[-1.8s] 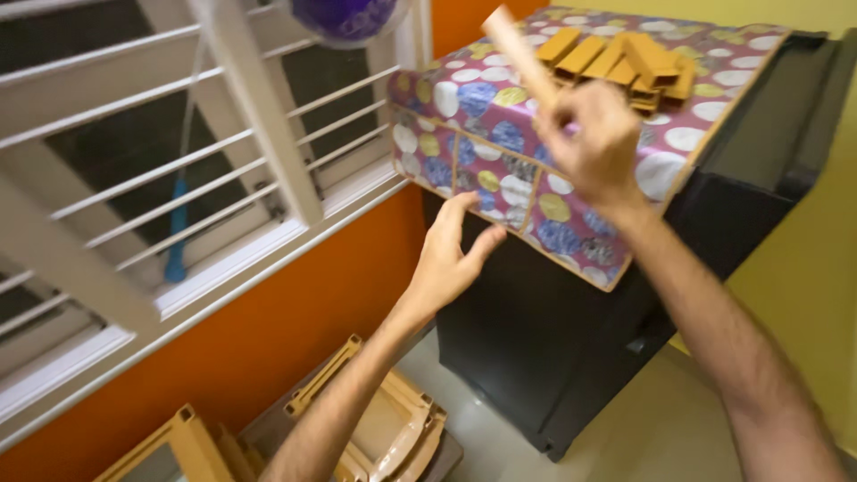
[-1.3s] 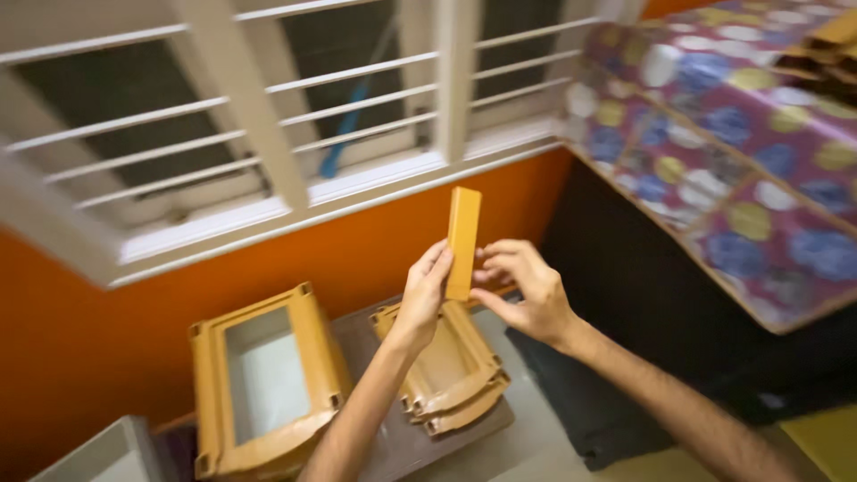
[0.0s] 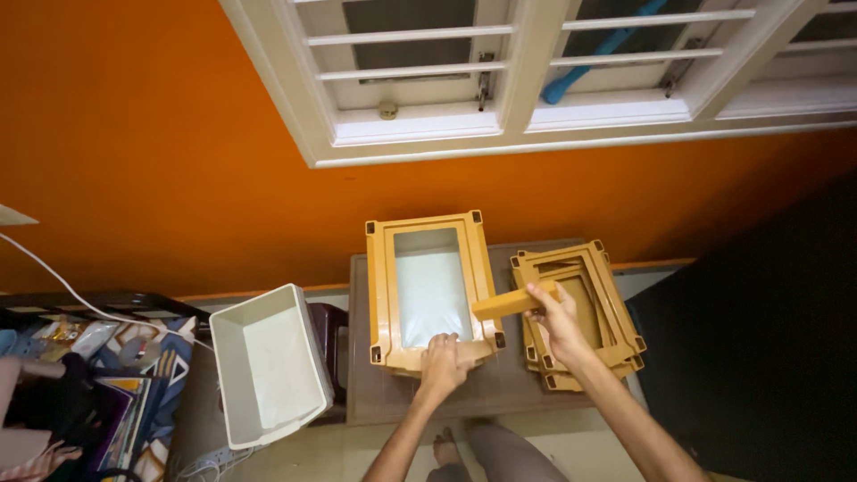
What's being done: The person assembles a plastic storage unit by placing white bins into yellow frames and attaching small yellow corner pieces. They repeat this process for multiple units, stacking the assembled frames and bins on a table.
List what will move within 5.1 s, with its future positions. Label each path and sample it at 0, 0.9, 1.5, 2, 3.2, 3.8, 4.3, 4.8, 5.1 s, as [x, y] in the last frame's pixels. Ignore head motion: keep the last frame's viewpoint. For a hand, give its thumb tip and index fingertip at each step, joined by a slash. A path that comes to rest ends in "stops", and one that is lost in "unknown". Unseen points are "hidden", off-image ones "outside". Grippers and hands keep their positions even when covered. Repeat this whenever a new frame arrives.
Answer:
yellow plastic corner post: [514, 301] [513, 261] [510, 228] [491, 210] [488, 207] [484, 211] [483, 210] [479, 201] [483, 197]
left hand: [471, 362]/[456, 336] [450, 372]/[428, 340] [453, 378]/[432, 353] [447, 381]/[431, 355] [448, 383]/[434, 352] [448, 382]/[435, 354] [447, 382]/[437, 354] [450, 378]/[439, 352] [448, 371]/[435, 346]
right hand: [530, 289]/[544, 280] [522, 261]/[529, 254] [523, 217]/[525, 217] [493, 201]/[510, 195] [478, 210]/[495, 199] [460, 181]/[481, 198] [457, 185]/[480, 196] [457, 181]/[477, 187] [490, 253]/[507, 246]

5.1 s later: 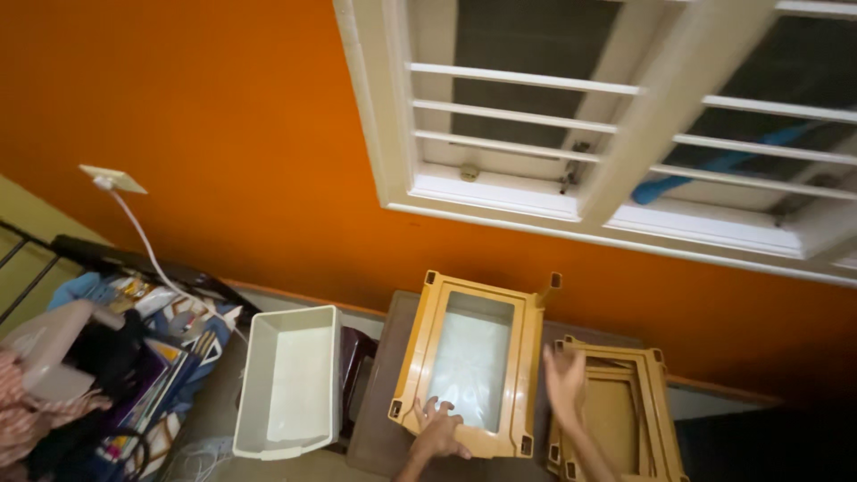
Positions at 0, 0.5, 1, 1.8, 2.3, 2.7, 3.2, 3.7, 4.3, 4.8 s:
yellow plastic corner post: hidden hidden hidden hidden hidden hidden hidden [728, 428] [450, 421] [469, 333]
left hand: [472, 462]/[463, 427] [475, 469]/[469, 428] [593, 442]/[591, 407] outside unknown
right hand: [547, 349]/[566, 346] outside outside unknown

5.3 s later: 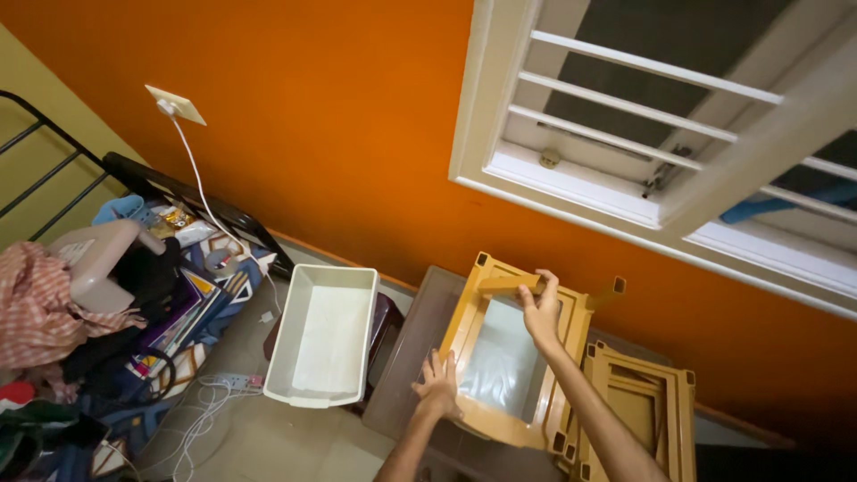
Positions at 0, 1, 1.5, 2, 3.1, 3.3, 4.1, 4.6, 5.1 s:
yellow plastic corner post: [510, 284] [493, 252] [491, 256] hidden [490, 244] stops
left hand: [462, 420]/[449, 351] [462, 422]/[451, 352] [459, 422]/[451, 352] [464, 418]/[455, 351] [455, 415]/[449, 347] [459, 413]/[451, 348] [532, 397]/[539, 352] outside unknown
right hand: [523, 285]/[537, 270] [491, 254]/[495, 228] [483, 247]/[497, 229] [463, 210]/[479, 219] [495, 262]/[499, 257] [554, 351]/[559, 344] outside unknown

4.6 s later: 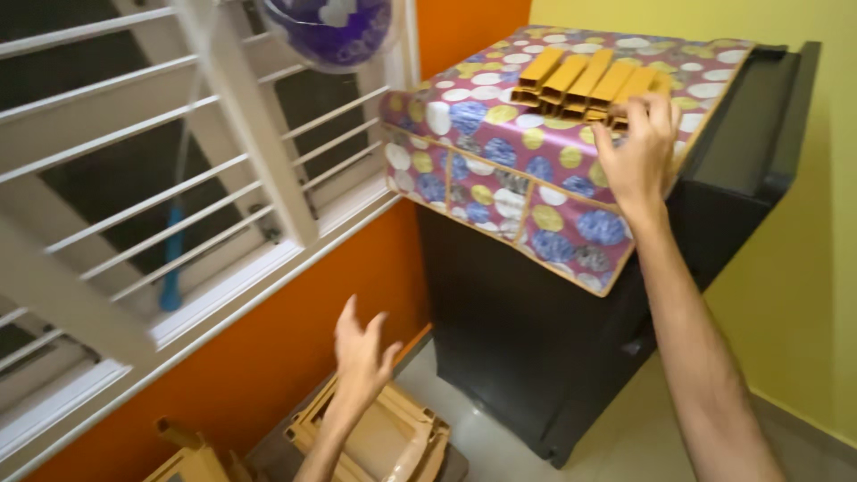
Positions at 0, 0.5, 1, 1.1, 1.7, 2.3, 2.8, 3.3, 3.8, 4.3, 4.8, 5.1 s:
yellow plastic corner post: [656, 91] [641, 86] [644, 92] [642, 92] [669, 67] [324, 355] outside outside outside outside outside outside
left hand: [397, 347]/[381, 316] [575, 199]/[571, 168] [596, 192]/[582, 176] [598, 190]/[584, 176] [551, 172]/[547, 167] [335, 353]/[326, 332] outside outside outside outside outside outside
right hand: [598, 131]/[616, 121] [596, 121]/[638, 87] [598, 114]/[629, 100] [604, 117]/[629, 104] [642, 102]/[663, 115] [363, 368]/[371, 355] outside outside outside outside outside outside

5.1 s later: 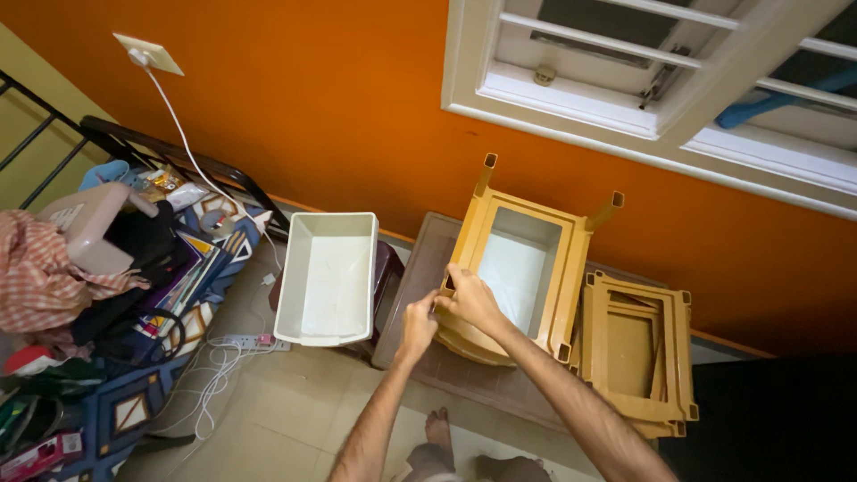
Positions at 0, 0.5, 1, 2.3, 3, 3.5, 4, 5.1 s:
left hand: [429, 313]/[438, 288] [437, 305]/[441, 290] [444, 310]/[441, 300] [442, 305]/[442, 300] [618, 305]/[612, 262] outside outside outside
right hand: [437, 300]/[449, 275] [459, 301]/[444, 300] [446, 302]/[448, 293] [429, 305]/[425, 294] [676, 361]/[715, 339] outside unknown

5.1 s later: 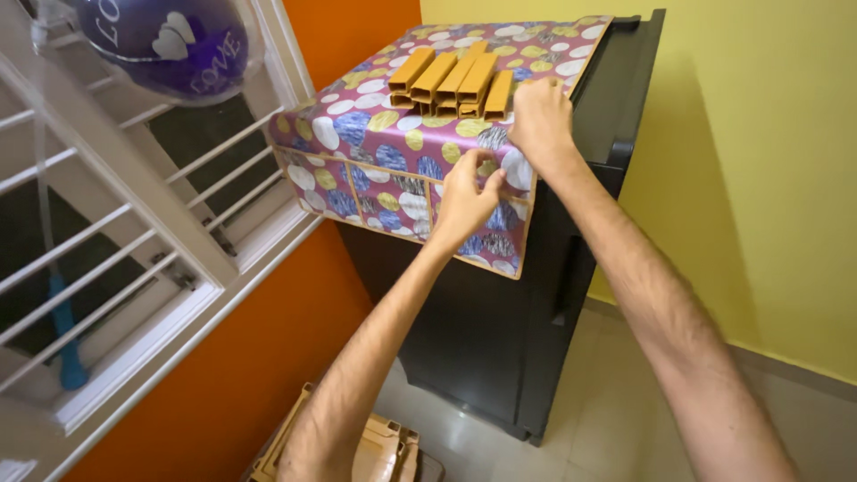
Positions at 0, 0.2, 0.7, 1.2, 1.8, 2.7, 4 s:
yellow plastic corner post: [530, 86] [492, 87] [272, 300] outside outside outside outside
left hand: [498, 170]/[490, 156] [470, 165]/[473, 162] [285, 312]/[283, 285] outside outside outside outside
right hand: [524, 117]/[528, 101] [491, 137]/[503, 126] [301, 327]/[320, 312] outside outside outside outside

